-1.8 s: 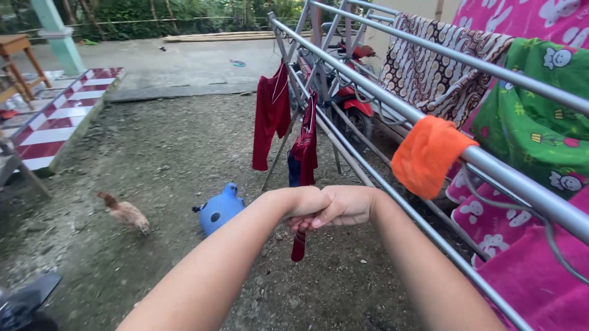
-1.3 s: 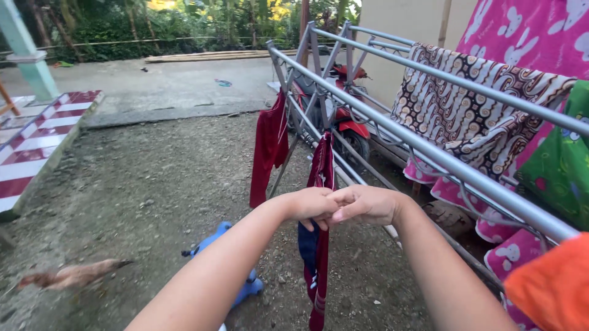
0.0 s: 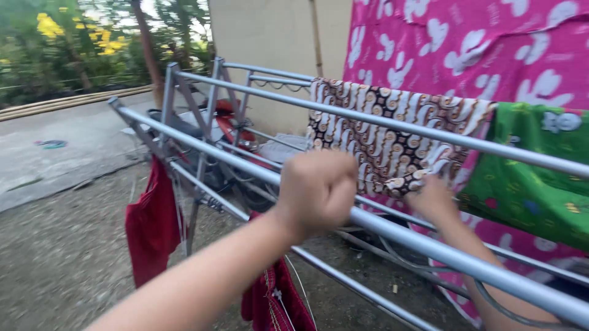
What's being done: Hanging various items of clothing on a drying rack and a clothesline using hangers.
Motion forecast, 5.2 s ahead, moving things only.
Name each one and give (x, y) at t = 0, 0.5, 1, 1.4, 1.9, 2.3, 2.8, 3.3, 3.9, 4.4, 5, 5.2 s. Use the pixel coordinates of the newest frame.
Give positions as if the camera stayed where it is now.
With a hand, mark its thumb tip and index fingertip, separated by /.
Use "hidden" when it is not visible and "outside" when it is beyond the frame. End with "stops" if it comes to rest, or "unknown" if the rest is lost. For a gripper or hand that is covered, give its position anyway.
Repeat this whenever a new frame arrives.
brown and white batik cloth: (391, 138) (383, 127) (383, 127) (389, 124) (385, 130) (388, 121) (381, 113) (400, 90) (385, 103) (314, 16) (212, 105) (201, 112)
left hand: (346, 174)/(347, 182) (391, 101)/(394, 84) (405, 118)/(393, 133) (404, 134)/(392, 142) (394, 143)/(388, 150) (392, 126)/(377, 105) (411, 114)/(366, 65) (377, 92)/(381, 94) (384, 81)/(389, 88) (298, 35)/(323, 29) (152, 102)/(175, 99) (139, 99)/(158, 99)
right hand: (406, 196)/(420, 186) (396, 280)/(393, 277) (475, 111)/(477, 105) (451, 109)/(463, 74) (454, 129)/(460, 104) (464, 95)/(473, 84) (418, 30)/(403, 35) outside (437, 18)/(437, 34) (385, 8)/(364, 50) outside (196, 19)/(190, 23)

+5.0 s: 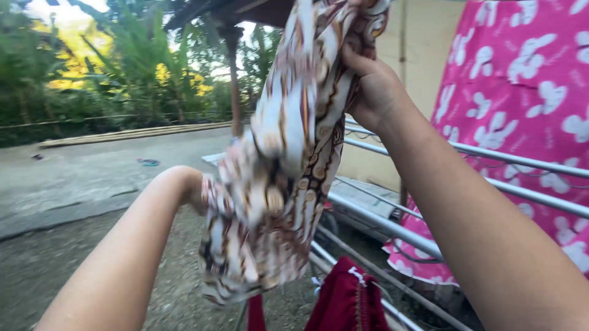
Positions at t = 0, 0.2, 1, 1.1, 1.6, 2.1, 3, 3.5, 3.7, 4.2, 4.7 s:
brown and white batik cloth: (285, 156) (274, 164) (230, 240) (227, 240) (218, 251) (243, 297) (209, 278) (189, 270) (196, 263) (208, 267) (216, 258)
thin wire hanger: hidden hidden hidden hidden hidden hidden hidden hidden (286, 207) (293, 204) (255, 217)
left hand: (229, 150)/(247, 147) (217, 147)/(230, 144) (239, 130)/(193, 103) (237, 135)/(188, 105) (148, 141)/(155, 149) outside (174, 180)/(171, 191) (206, 204)/(210, 212) (199, 203)/(213, 217) (231, 214)/(239, 222) (232, 202)/(244, 203)
right hand: (353, 38)/(333, 44) (290, 75)/(280, 78) (220, 201)/(232, 165) (230, 202)/(242, 168) (291, 160)/(287, 175) (402, 291)/(385, 282) (279, 238)/(286, 232) (253, 220)/(284, 209) (275, 205)/(300, 201) (294, 204)/(300, 203) (266, 233)/(267, 219)

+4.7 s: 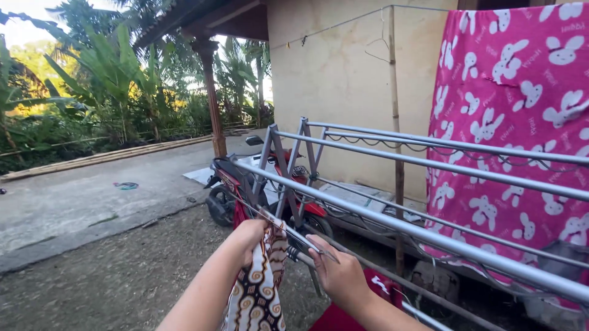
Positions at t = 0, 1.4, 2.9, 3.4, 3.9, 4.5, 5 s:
brown and white batik cloth: (258, 283) (287, 269) (246, 328) (281, 305) (277, 277) (315, 303) (314, 298)
thin wire hanger: (299, 237) (282, 290) (273, 245) (282, 230) (297, 223) (296, 219) (307, 217)
left hand: (268, 225)/(280, 225) (237, 193)/(239, 198) (214, 218)/(211, 220) (187, 230)/(166, 221) (327, 306)/(329, 292) (255, 250)/(236, 237) (210, 240)/(216, 245)
right hand: (311, 252)/(310, 238) (278, 161)/(277, 158) (265, 222)/(262, 221) (283, 203)/(275, 207) (291, 188)/(286, 191) (289, 192)/(282, 200) (299, 193)/(290, 200)

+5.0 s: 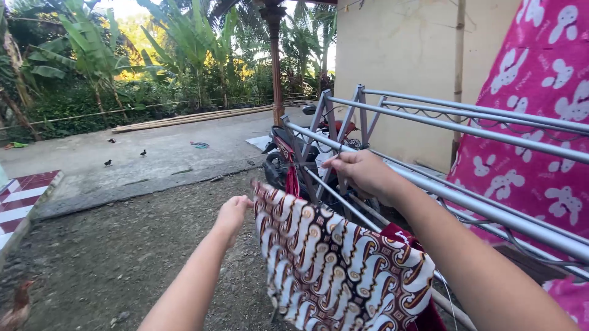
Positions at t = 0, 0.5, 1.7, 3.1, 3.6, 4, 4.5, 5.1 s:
brown and white batik cloth: (336, 267) (317, 266) (354, 310) outside outside outside hidden hidden
maroon shorts on a hanger: (410, 253) (410, 253) (418, 306) outside hidden hidden hidden hidden
thin wire hanger: (339, 188) (337, 193) (385, 286) outside hidden hidden hidden hidden
left hand: (246, 199)/(251, 204) (248, 194)/(227, 184) (393, 212)/(403, 208) outside unknown
right hand: (333, 163)/(323, 169) (340, 168)/(333, 179) (422, 226)/(436, 231) outside unknown

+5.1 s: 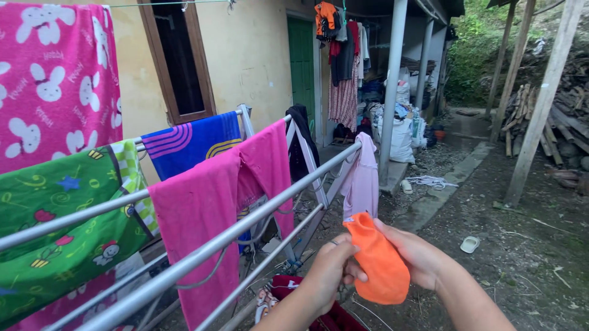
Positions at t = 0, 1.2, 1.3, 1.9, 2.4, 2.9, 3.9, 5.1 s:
brown and white batik cloth: (265, 303) (332, 256) (343, 247) (452, 236) (443, 188) (429, 167) (379, 131) (355, 115)
maroon shorts on a hanger: (308, 308) (386, 266) (404, 252) (478, 227) (459, 178) (427, 152) (375, 119) (351, 107)
orange sock: (378, 262) (440, 217) (444, 206) (493, 196) (462, 154) (419, 135) (376, 103) (351, 97)
thin wire hanger: (336, 299) (411, 255) (415, 237) (476, 212) (456, 166) (418, 147) (374, 112) (349, 102)
left hand: (355, 243)/(363, 245) (427, 213)/(424, 200) (433, 195)/(430, 184) (489, 169)/(490, 165) (460, 131)/(461, 134) (417, 120)/(414, 121) (376, 97)/(374, 97) (350, 91)/(350, 92)
right hand: (376, 222)/(351, 240) (447, 180)/(441, 177) (453, 173)/(446, 170) (497, 167)/(488, 170) (468, 135)/(463, 139) (424, 141)/(427, 144) (381, 104)/(382, 107) (355, 96)/(356, 99)

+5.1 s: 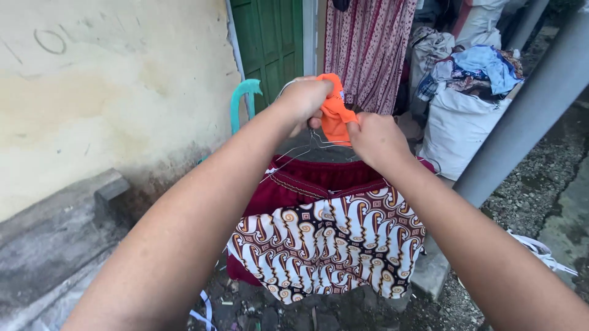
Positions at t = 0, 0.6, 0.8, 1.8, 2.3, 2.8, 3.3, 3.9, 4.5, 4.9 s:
brown and white batik cloth: (327, 246) (314, 159) (313, 133) (291, 55) (282, 42) (286, 22) (284, 6) outside outside hidden
maroon shorts on a hanger: (322, 182) (303, 116) (304, 98) (290, 28) (281, 21) (284, 7) outside outside outside outside
orange sock: (335, 110) (317, 66) (318, 56) (291, 5) outside outside outside outside outside outside
thin wire hanger: (315, 152) (303, 91) (303, 77) (283, 17) (275, 7) outside outside outside outside outside
left hand: (330, 86)/(332, 91) (311, 46)/(314, 52) (312, 41)/(314, 45) outside outside outside outside outside outside outside
right hand: (351, 120)/(356, 130) (328, 71)/(333, 80) (326, 62)/(331, 69) (302, 9)/(301, 15) outside/(290, 8) outside outside outside outside outside

